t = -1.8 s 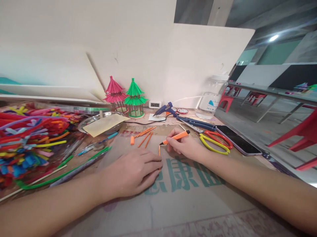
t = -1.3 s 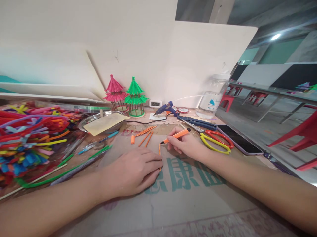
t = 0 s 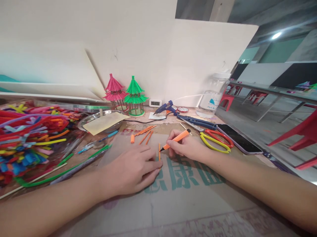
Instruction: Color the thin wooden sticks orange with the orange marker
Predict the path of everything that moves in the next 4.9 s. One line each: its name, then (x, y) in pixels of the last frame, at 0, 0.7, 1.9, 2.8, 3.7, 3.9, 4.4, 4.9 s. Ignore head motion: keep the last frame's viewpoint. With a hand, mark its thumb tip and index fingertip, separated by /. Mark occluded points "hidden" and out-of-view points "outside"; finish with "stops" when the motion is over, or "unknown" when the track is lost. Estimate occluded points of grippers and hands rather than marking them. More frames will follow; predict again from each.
orange marker: (176, 140) (176, 140) (175, 139) (175, 143) (176, 147) (175, 146) (175, 147) (176, 151)
left hand: (158, 170)/(162, 170) (158, 168)/(162, 167) (158, 168)/(162, 167) (157, 167)/(161, 167) (153, 155)/(161, 155) stops
right hand: (165, 142)/(170, 143) (165, 142)/(169, 144) (165, 140)/(170, 142) (164, 147)/(169, 148) (165, 150)/(169, 151) (164, 150)/(169, 150) (165, 151)/(169, 153) (165, 155)/(170, 156)

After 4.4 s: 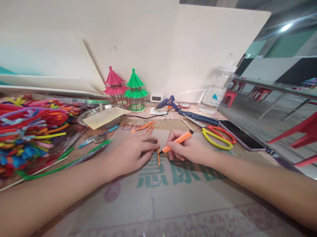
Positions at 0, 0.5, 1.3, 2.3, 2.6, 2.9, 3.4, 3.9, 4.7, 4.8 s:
orange marker: (177, 142) (177, 147) (178, 141) (175, 137) (175, 137) (175, 134) (179, 130) (177, 133) stops
left hand: (153, 150)/(162, 150) (153, 150)/(162, 151) (153, 150)/(161, 151) (158, 158)/(161, 141) (158, 158)/(161, 142) (158, 158)/(163, 141) (161, 165)/(160, 156) (160, 165)/(158, 162) stops
right hand: (166, 147)/(171, 148) (166, 150)/(171, 151) (167, 144)/(171, 146) (165, 139)/(169, 140) (165, 139)/(169, 141) (165, 135)/(169, 137) (171, 129)/(172, 133) (166, 134)/(171, 137) stops

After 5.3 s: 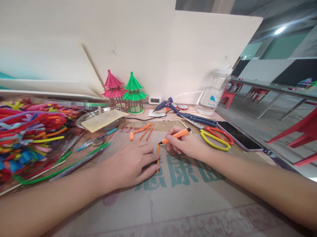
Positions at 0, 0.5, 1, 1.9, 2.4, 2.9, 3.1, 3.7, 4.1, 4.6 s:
orange marker: (175, 136) (175, 137) (174, 139) (175, 140) (175, 138) (178, 132) (178, 133) (196, 111) (184, 125) (178, 132)
thin wooden stick: (158, 157) (158, 158) (158, 158) (157, 158) (158, 157) (158, 159) (152, 152) hidden hidden hidden
thin wooden stick: (184, 124) (184, 124) (184, 124) (184, 124) (184, 124) (184, 124) (184, 124) (184, 124) (177, 126) (171, 128)
left hand: (158, 167)/(156, 165) (159, 166)/(156, 165) (159, 165)/(156, 164) (159, 165)/(157, 164) (158, 164)/(156, 164) (159, 172)/(162, 154) (155, 158)/(160, 152) (142, 139)/(150, 139) (143, 142)/(151, 140) (145, 142)/(153, 141)
right hand: (165, 137)/(169, 140) (165, 138)/(169, 140) (164, 140)/(169, 143) (164, 141)/(168, 144) (165, 139)/(169, 142) (169, 131)/(170, 135) (168, 132)/(169, 135) (184, 115)/(186, 113) (185, 133)/(180, 129) (177, 139)/(174, 135)

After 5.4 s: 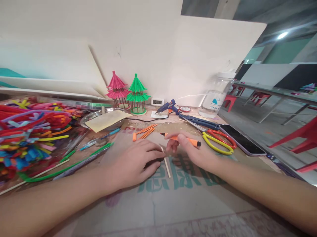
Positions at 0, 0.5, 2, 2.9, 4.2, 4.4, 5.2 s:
right hand: (176, 135)/(168, 143) (171, 134)/(177, 138) (173, 134)/(176, 139) stops

